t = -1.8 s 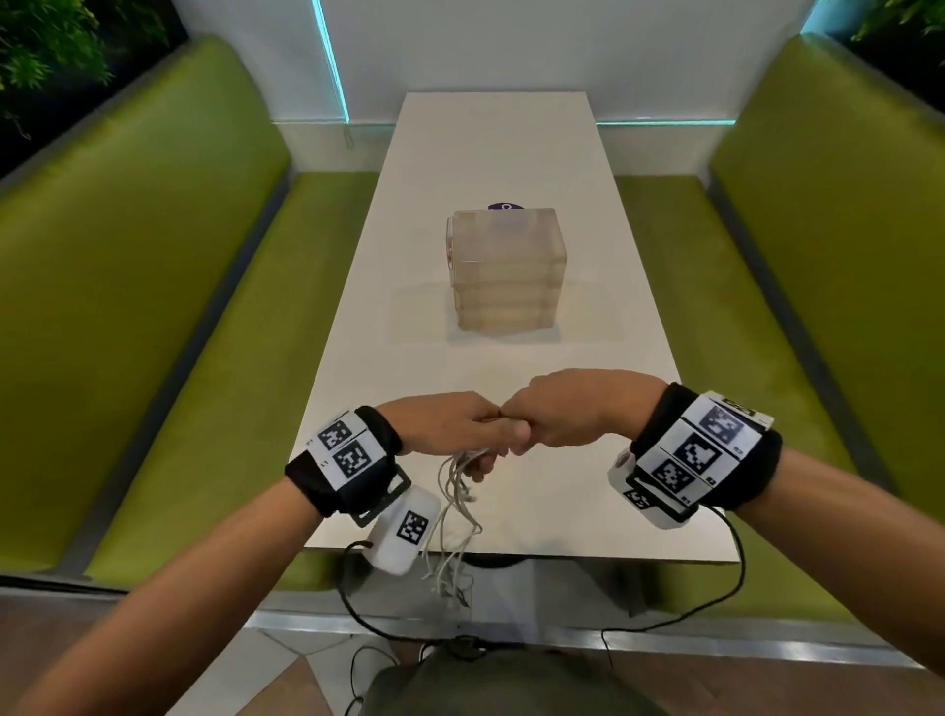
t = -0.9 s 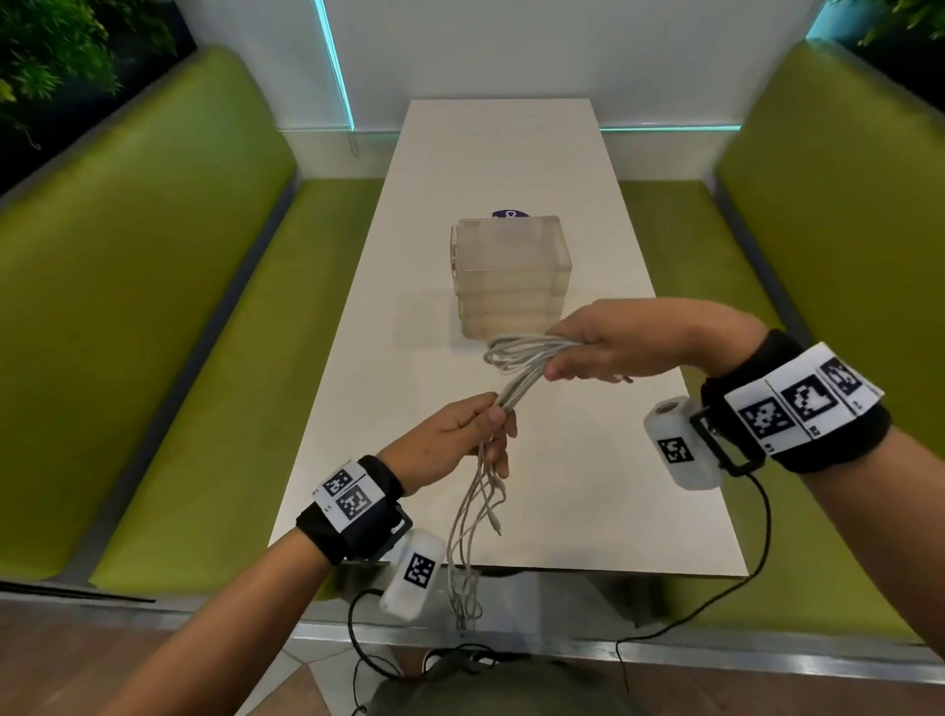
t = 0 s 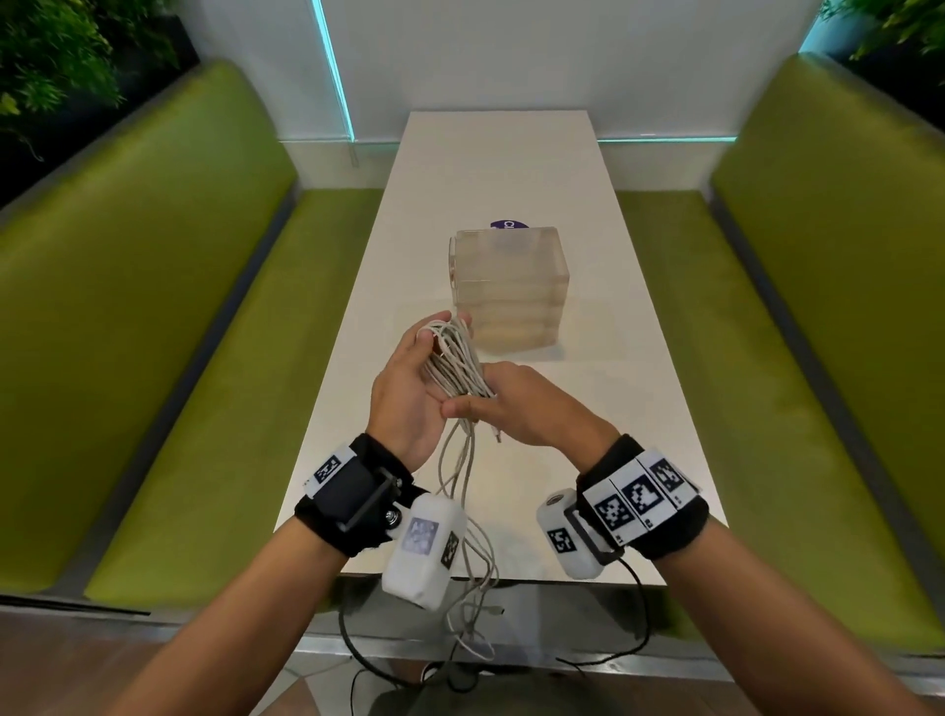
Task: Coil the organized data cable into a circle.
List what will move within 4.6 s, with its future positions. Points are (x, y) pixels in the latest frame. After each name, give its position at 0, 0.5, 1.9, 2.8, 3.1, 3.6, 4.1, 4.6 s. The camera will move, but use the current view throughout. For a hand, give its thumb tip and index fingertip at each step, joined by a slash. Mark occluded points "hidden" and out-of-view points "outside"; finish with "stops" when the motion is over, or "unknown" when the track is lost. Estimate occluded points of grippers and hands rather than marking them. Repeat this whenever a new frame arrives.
bundle of white data cables: (458, 369) (453, 387) (524, 322) (526, 359) (512, 418) (517, 470) (515, 502) (517, 463)
left hand: (428, 333)/(453, 315) (465, 340)/(460, 344) (498, 411)/(510, 444) (477, 408)/(479, 456) (470, 409)/(518, 471) (542, 505)/(543, 493) (527, 528)/(521, 517) (513, 463)/(528, 468)
right hand: (437, 406)/(465, 409) (438, 424)/(435, 431) (496, 330)/(502, 361) (514, 390)/(526, 399) (523, 456)/(550, 457) (533, 483)/(547, 487) (515, 533)/(527, 519) (534, 473)/(550, 473)

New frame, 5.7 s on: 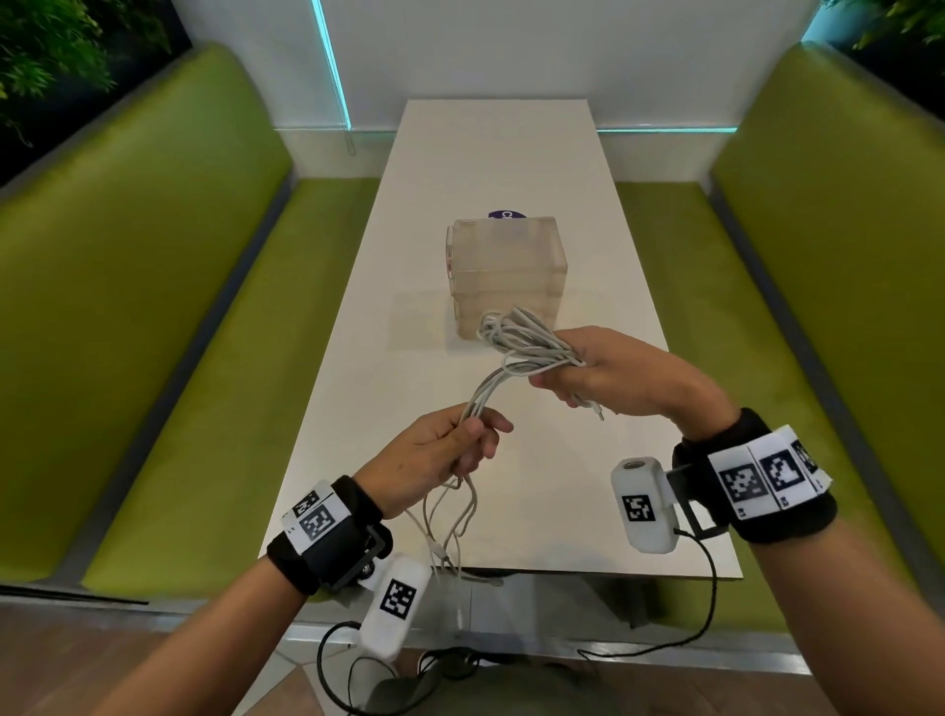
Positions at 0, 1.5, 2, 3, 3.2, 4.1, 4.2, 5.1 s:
bundle of white data cables: (529, 350) (467, 398) (468, 412) (526, 324) (553, 306) (506, 368) (508, 380) (496, 437)
left hand: (487, 417)/(509, 428) (499, 387)/(484, 351) (512, 376)/(483, 387) (503, 402)/(517, 392) (499, 402)/(516, 424) (499, 399)/(495, 428) (505, 411)/(501, 434) (508, 460)/(503, 468)
right hand: (528, 373)/(548, 386) (451, 448)/(436, 444) (446, 436)/(448, 469) (478, 335)/(480, 346) (502, 308)/(501, 313) (506, 427)/(510, 413) (507, 434)/(505, 424) (509, 466)/(518, 460)

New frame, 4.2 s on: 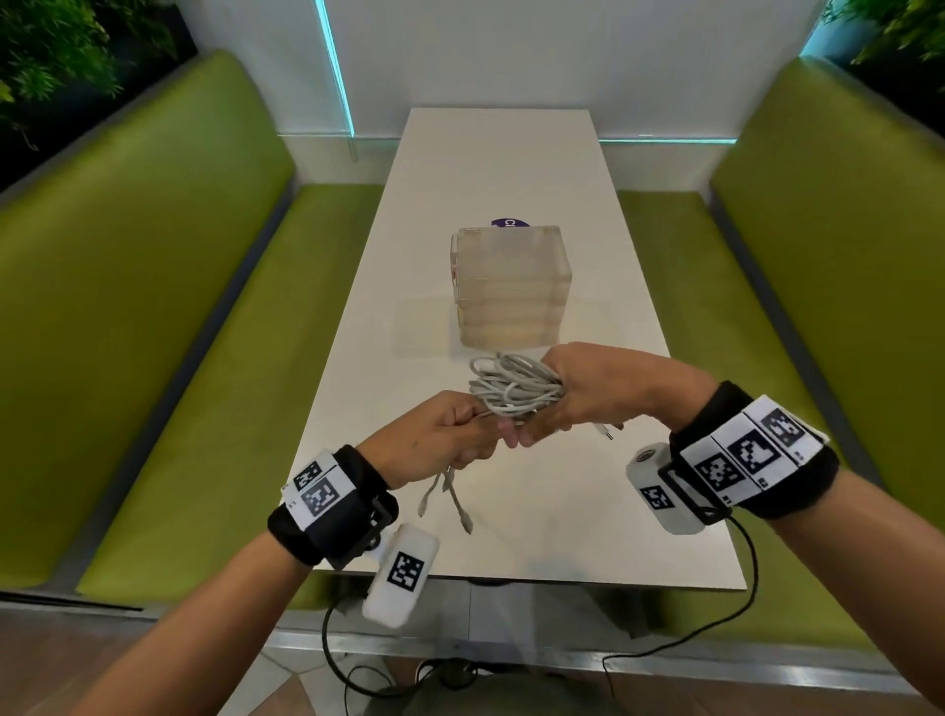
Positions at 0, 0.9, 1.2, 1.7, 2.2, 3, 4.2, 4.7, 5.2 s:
bundle of white data cables: (517, 390) (503, 447) (503, 441) (516, 372) (518, 315) (470, 377) (484, 338) (469, 372) (441, 373)
left hand: (513, 421)/(510, 444) (515, 470)/(510, 478) (521, 462)/(512, 469) (497, 419)/(506, 439) (453, 362)/(472, 378) (462, 329)/(457, 323) (439, 409)/(434, 404) (443, 383)/(416, 338) (452, 359)/(419, 317)
right hand: (515, 444)/(514, 434) (516, 476)/(524, 470) (517, 466)/(529, 467) (530, 385)/(540, 393) (515, 341)/(528, 360) (453, 409)/(453, 414) (452, 358)/(444, 367) (440, 411)/(431, 397) (423, 413)/(423, 416)

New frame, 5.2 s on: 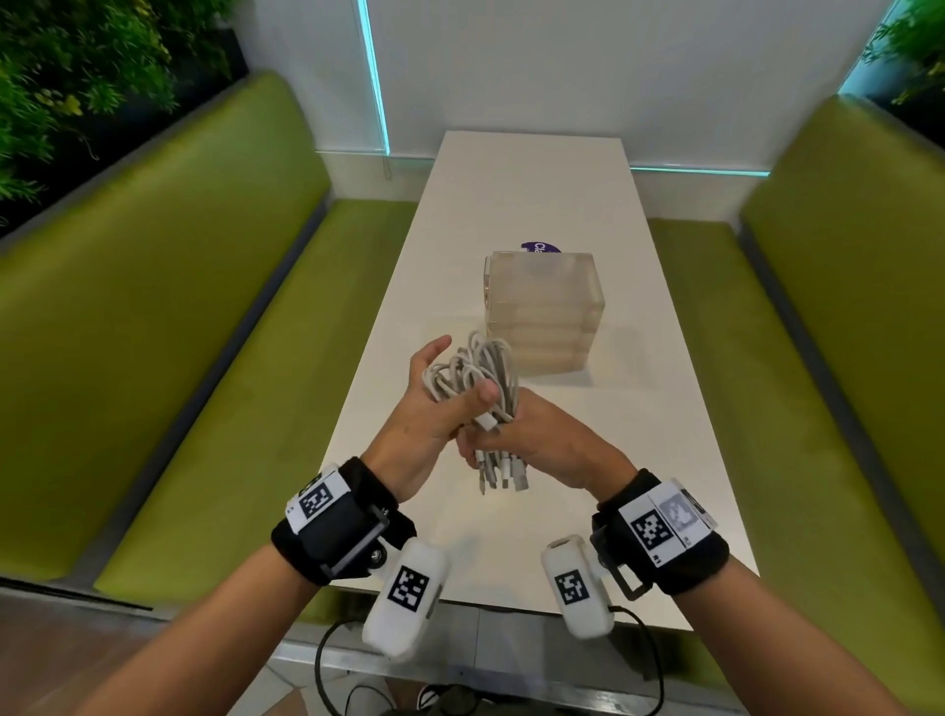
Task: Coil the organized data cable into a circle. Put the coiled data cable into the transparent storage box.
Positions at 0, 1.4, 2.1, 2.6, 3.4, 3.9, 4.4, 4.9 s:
bundle of white data cables: (481, 399) (417, 354) (431, 399) (442, 423) (442, 427) (445, 432) (454, 462) (492, 479)
transparent storage box: (543, 310) (542, 303) (520, 380) (528, 398) stops
clear drawer with yellow handle: hidden hidden (526, 448) (526, 448) (524, 501) (520, 527) (535, 537) (535, 537)
left hand: (498, 388)/(459, 341) (443, 336)/(428, 321) (468, 376)/(449, 371) (488, 404)/(467, 399) (487, 403)/(470, 403) (487, 405)/(472, 405) (494, 426)/(479, 427) (456, 445)/(483, 397)
right hand: (460, 438)/(461, 441) (490, 317)/(515, 270) (552, 422)/(544, 359) (566, 442)/(552, 385) (527, 531)/(529, 538) (516, 565)/(513, 564) (470, 493)/(473, 431) (470, 505)/(459, 499)

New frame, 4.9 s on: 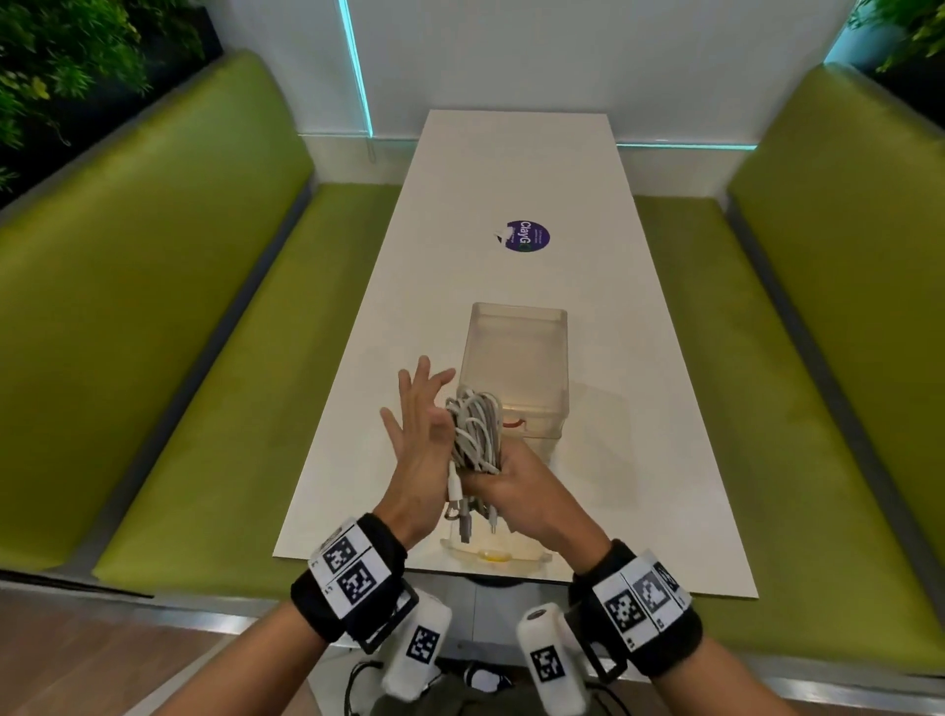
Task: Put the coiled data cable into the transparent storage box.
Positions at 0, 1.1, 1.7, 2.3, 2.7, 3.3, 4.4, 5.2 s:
bundle of white data cables: (474, 449) (495, 450) (491, 470) (494, 467) (495, 468) (489, 468) (484, 451) (487, 450)
transparent storage box: (515, 379) (493, 362) (492, 356) stops
clear drawer with yellow handle: (499, 520) (499, 520) (499, 520) (499, 520) (499, 520) (498, 468) (491, 452) (490, 452)
left hand: (434, 414)/(463, 369) (463, 400)/(492, 370) (465, 411)/(474, 357) (488, 523)/(492, 482) (489, 470)/(488, 466) (472, 393)/(491, 354) (465, 384)/(485, 354) (464, 389)/(485, 357)
right hand: (453, 475)/(441, 469) (482, 473)/(533, 448) (513, 512)/(513, 457) (525, 518)/(505, 495) (520, 519)/(501, 463) (521, 514)/(490, 469) (463, 478)/(472, 451) (523, 507)/(508, 475)

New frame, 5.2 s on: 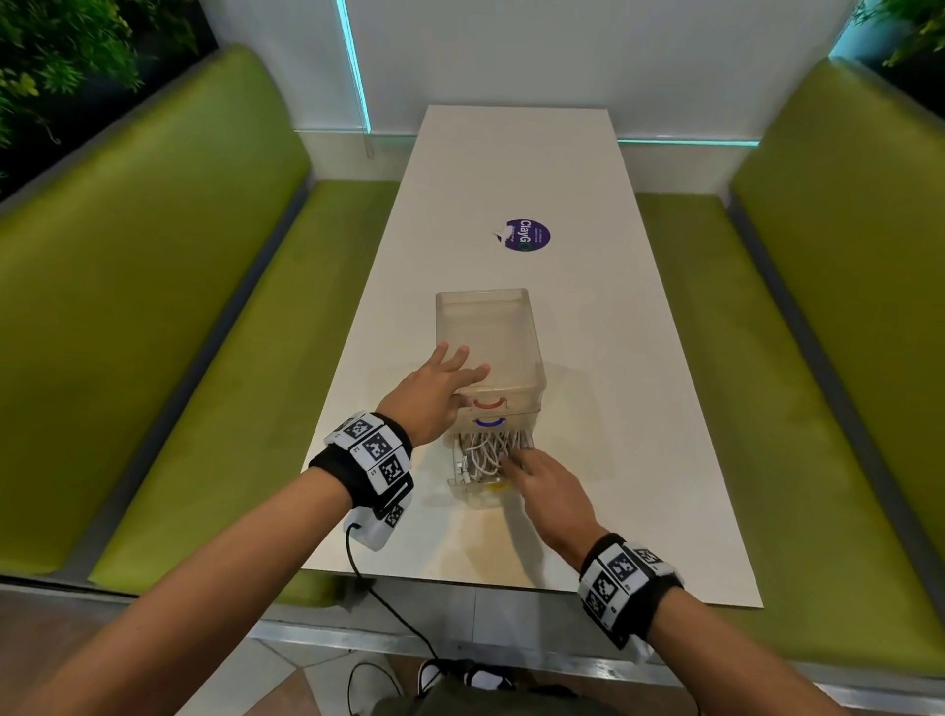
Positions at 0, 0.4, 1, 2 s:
clear drawer with yellow handle: (490, 462) (485, 454) (488, 446) (482, 437)
left hand: (463, 394)/(485, 362) (465, 398)/(484, 366) (464, 399)/(486, 367) (377, 557)/(389, 545)
right hand: (523, 514)/(508, 481) (513, 515)/(492, 482) (501, 502)/(488, 477) (541, 404)/(533, 388)

